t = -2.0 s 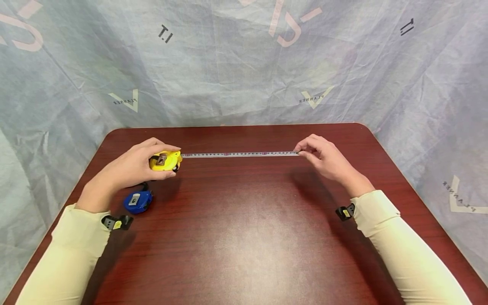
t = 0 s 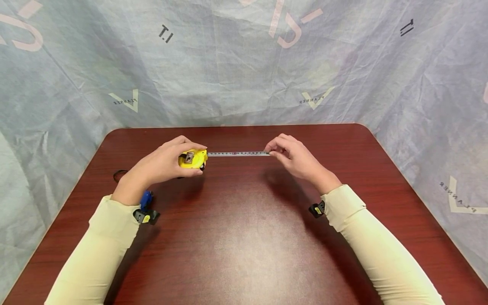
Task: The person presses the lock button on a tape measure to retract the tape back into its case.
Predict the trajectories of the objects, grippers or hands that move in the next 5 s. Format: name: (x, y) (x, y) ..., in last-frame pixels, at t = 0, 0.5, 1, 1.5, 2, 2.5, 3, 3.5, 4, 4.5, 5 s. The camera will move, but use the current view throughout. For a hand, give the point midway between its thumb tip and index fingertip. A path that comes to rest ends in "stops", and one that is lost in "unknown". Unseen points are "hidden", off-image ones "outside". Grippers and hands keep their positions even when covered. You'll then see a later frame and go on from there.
yellow tape measure: (193, 159) (198, 159) (205, 159) (212, 158) (217, 159) (219, 159) (215, 160) (211, 159) (186, 151) (150, 145) (143, 154)
left hand: (203, 162) (207, 162) (214, 162) (221, 162) (226, 163) (228, 164) (224, 163) (219, 162) (195, 153) (160, 147) (152, 154)
right hand: (269, 153) (261, 154) (253, 154) (243, 156) (240, 156) (238, 156) (242, 156) (260, 156) (281, 156) (303, 156) (313, 159)

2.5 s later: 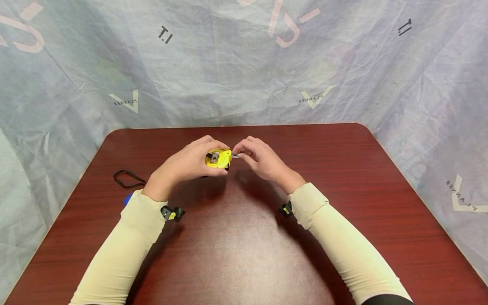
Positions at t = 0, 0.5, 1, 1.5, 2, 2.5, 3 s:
yellow tape measure: (219, 158) (214, 159) (210, 158) (186, 151) (150, 145) (143, 154) (145, 160)
left hand: (228, 163) (223, 162) (218, 161) (195, 152) (160, 147) (152, 154) (153, 160)
right hand: (237, 156) (241, 155) (259, 155) (280, 155) (302, 155) (312, 157) (317, 158)

